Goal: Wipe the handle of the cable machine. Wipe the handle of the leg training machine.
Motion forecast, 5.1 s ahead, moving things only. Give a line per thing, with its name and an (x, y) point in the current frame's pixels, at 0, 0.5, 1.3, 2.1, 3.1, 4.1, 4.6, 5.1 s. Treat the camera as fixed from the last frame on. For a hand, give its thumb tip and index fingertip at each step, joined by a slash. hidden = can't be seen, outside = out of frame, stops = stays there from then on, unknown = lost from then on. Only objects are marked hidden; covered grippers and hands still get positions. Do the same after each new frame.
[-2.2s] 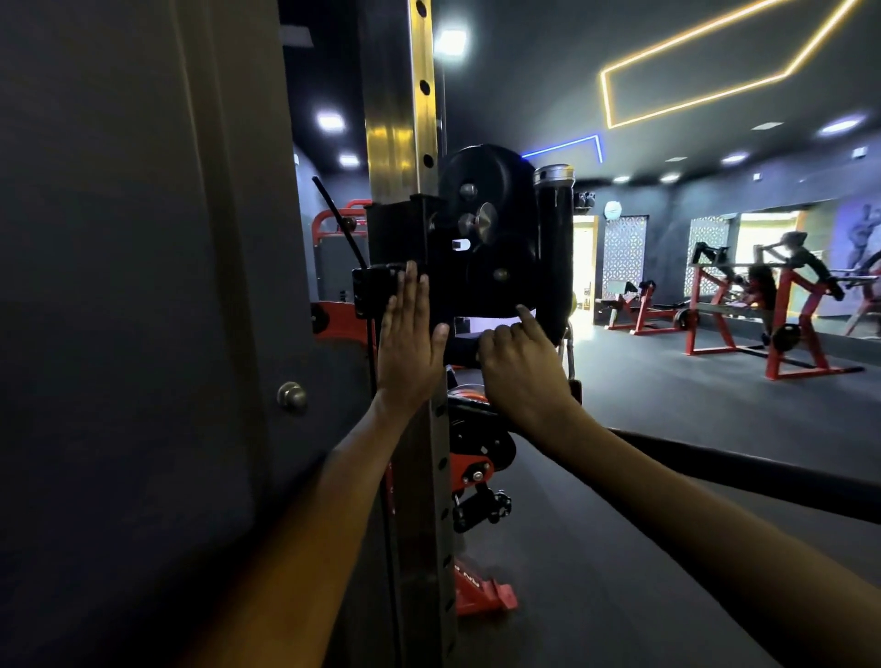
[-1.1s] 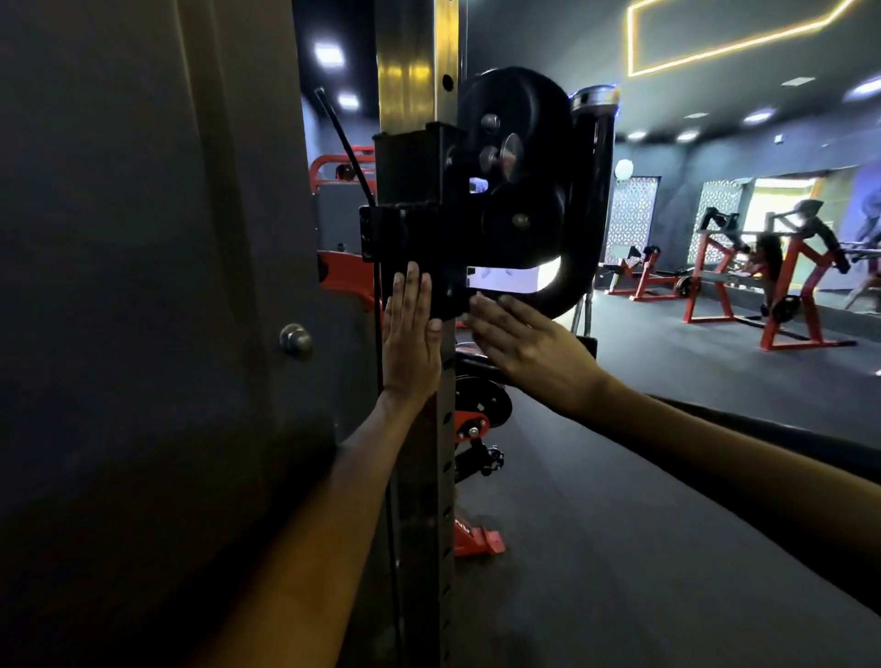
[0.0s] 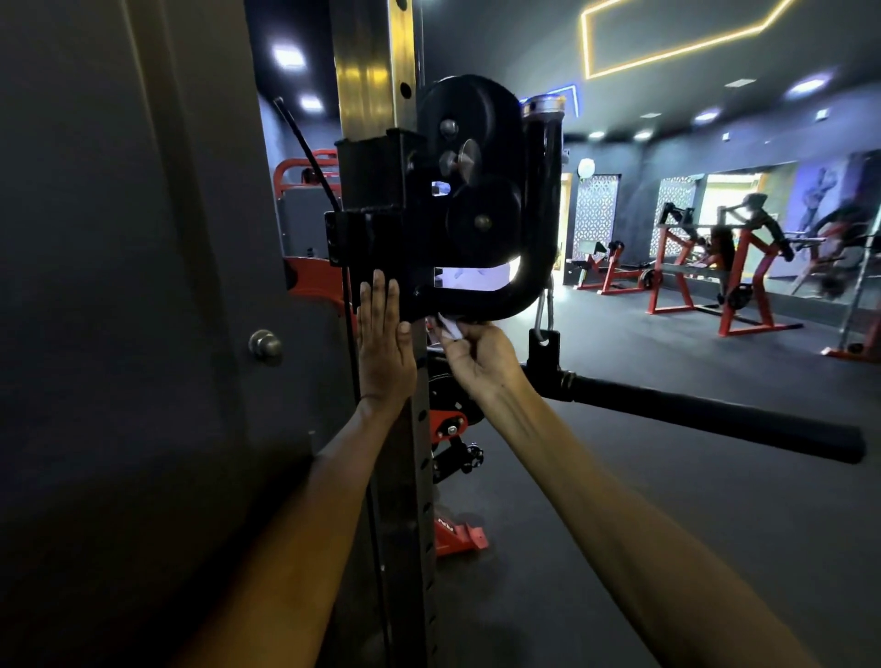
white wipe: (450, 328) (518, 314) (517, 246) (619, 387) outside outside (731, 360) (629, 331)
left hand: (399, 314)/(383, 279) (410, 295)/(388, 255) (415, 296)/(390, 260) (518, 416)/(502, 376) outside (861, 427)/(828, 413) (721, 370)/(698, 364) (623, 339)/(608, 337)
right hand: (444, 323)/(445, 302) (529, 322)/(517, 301) (512, 293)/(506, 296) (628, 386)/(635, 392) outside outside (734, 356)/(735, 365) (632, 326)/(634, 337)

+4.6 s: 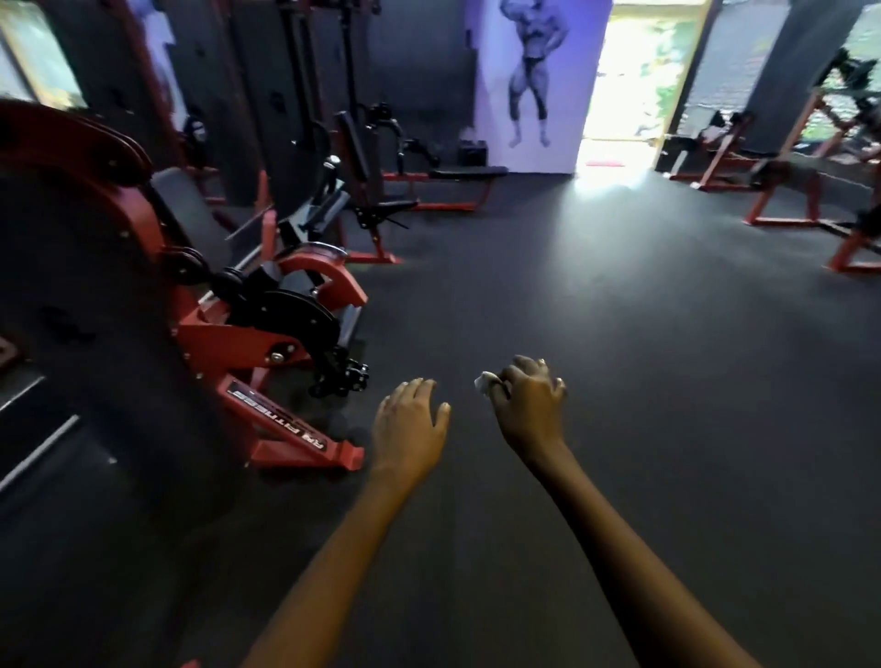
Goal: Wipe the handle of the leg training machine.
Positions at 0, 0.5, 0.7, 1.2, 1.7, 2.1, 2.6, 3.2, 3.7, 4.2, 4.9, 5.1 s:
white wipe: (486, 383) (448, 278) (433, 243) (404, 206) (372, 188) (344, 182) (320, 177) (317, 191) (319, 186) (315, 202) (325, 198) (325, 195)
left hand: (442, 401)/(428, 376) (426, 291)/(411, 282) (414, 253)/(400, 246) (388, 218)/(378, 214) (362, 200)/(352, 197) (324, 204)/(314, 200) (308, 211)/(301, 214) stops
right hand: (490, 378)/(496, 391) (453, 270)/(456, 288) (436, 234)/(443, 253) (409, 202)/(412, 212) (376, 187)/(378, 190) (346, 179)/(346, 183) (330, 179)/(324, 176) (328, 189)/(319, 192) (328, 184)/(323, 190) (329, 204)/(321, 207) (324, 200)/(320, 191) (326, 200)/(321, 192)

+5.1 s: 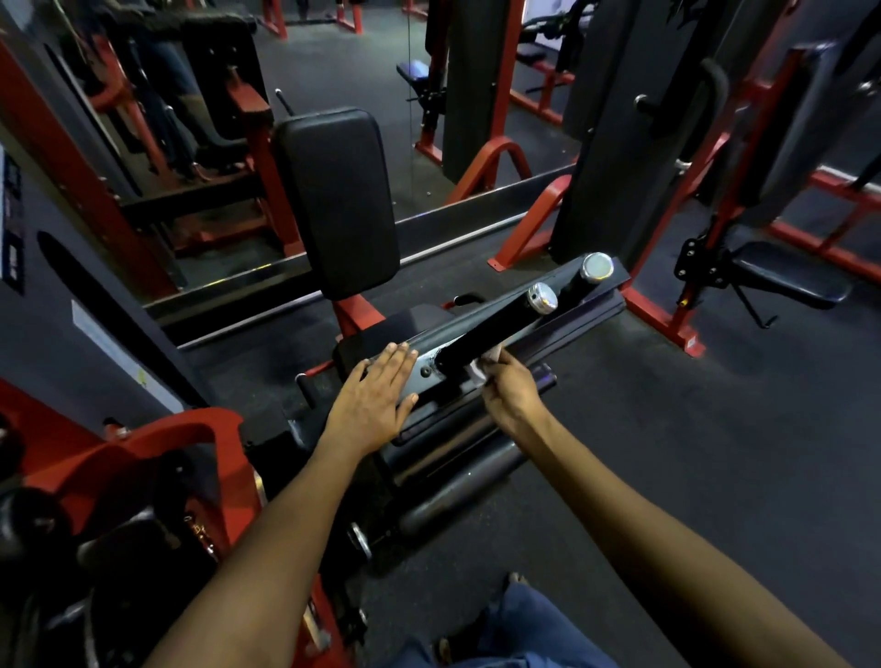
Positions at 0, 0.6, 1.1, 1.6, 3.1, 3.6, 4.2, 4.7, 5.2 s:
white wipe: (483, 364) (523, 347) (531, 350) (547, 345) (444, 375) (474, 364) (509, 352) (557, 288) (536, 285)
right hand: (477, 375)/(473, 353) (527, 357)/(518, 337) (545, 379)/(536, 332) (550, 375)/(552, 327) (466, 389)/(453, 370) (455, 325)/(457, 329) (507, 358)/(497, 344) (552, 316)/(546, 278) (557, 299)/(541, 263)

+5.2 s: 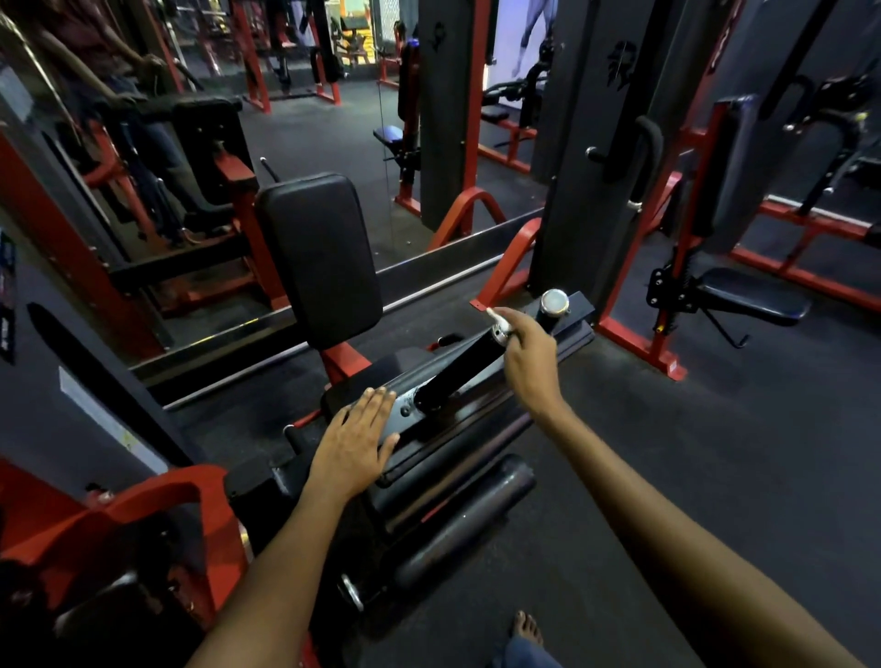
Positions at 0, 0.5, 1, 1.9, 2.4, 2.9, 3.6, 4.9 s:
white wipe: (498, 322) hidden hidden (589, 393) (652, 395) (606, 328) (545, 314) (558, 305)
left hand: (392, 436)/(384, 403) (392, 436)/(384, 404) (393, 435)/(384, 403) (446, 449)/(410, 415) (590, 439)/(554, 407) (547, 372)/(517, 349) (508, 352)/(491, 329) (491, 351)/(468, 355)
right hand: (518, 333)/(501, 302) (467, 371)/(464, 362) (455, 435)/(438, 421) (581, 385)/(577, 386) (669, 401)/(638, 385) (625, 333)/(595, 321) (564, 321)/(538, 309) (576, 315)/(557, 291)

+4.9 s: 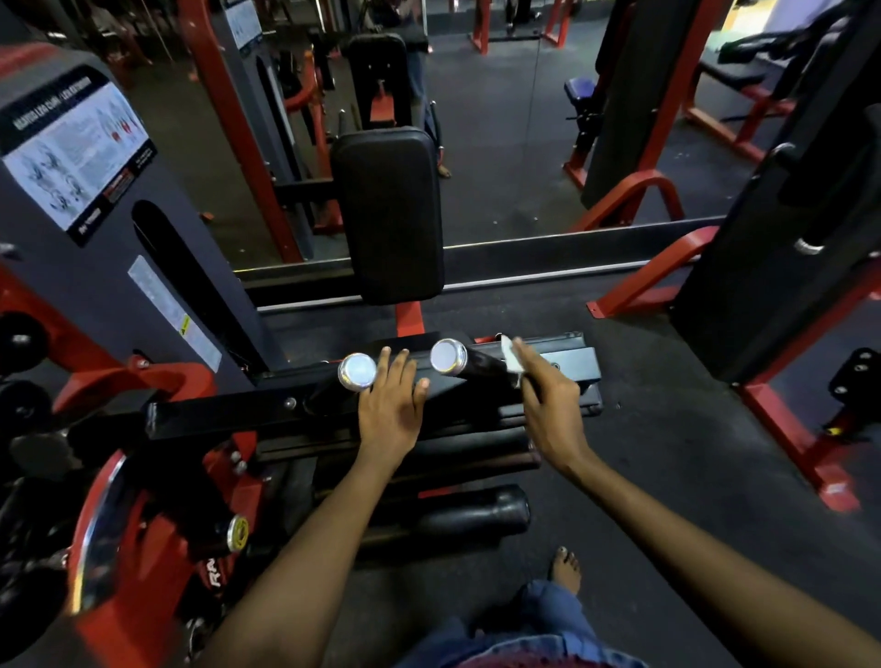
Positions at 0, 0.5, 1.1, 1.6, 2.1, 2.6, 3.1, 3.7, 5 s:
white wipe: (511, 357) (519, 382) (494, 356) (517, 391) (514, 381) (514, 390) (492, 395) (479, 403) (499, 337)
left hand: (418, 378)/(408, 371) (417, 379)/(407, 371) (416, 379)/(407, 371) (417, 378)/(406, 368) (415, 381)/(403, 368) (419, 382)/(411, 369) (422, 384)/(415, 375) (426, 405)/(417, 389) (423, 388)/(415, 364)
right hand: (531, 379)/(517, 339) (545, 418)/(527, 363) (509, 358)/(488, 361) (551, 427)/(530, 367) (548, 409)/(515, 375) (517, 413)/(508, 387) (491, 414)/(485, 391) (472, 414)/(470, 378) (531, 344)/(491, 325)

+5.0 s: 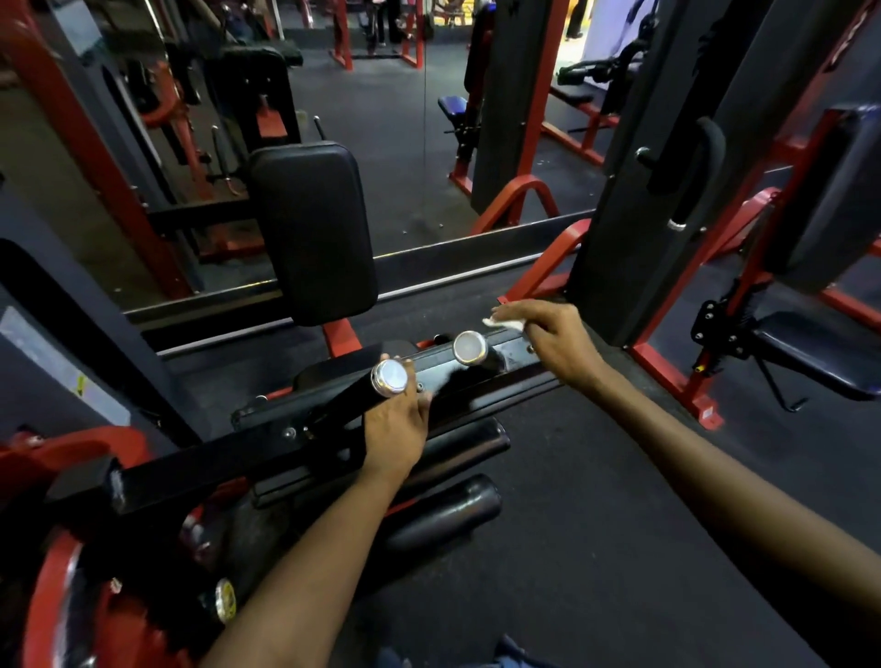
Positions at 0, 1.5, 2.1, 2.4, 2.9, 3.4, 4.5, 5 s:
white wipe: (504, 324) hidden (501, 358) (500, 350) (521, 370) (708, 422) outside (716, 239)
left hand: (421, 389)/(402, 369) (429, 381)/(408, 381) (422, 391)/(403, 376) (427, 396)/(412, 384) (424, 388)/(404, 377) (566, 430)/(533, 400) (846, 356)/(804, 320) (690, 256)/(656, 239)
right hand: (534, 325)/(494, 314) (482, 394)/(480, 375) (506, 381)/(488, 349) (512, 360)/(487, 347) (537, 385)/(515, 358) (724, 431)/(719, 435) outside (736, 229)/(710, 254)

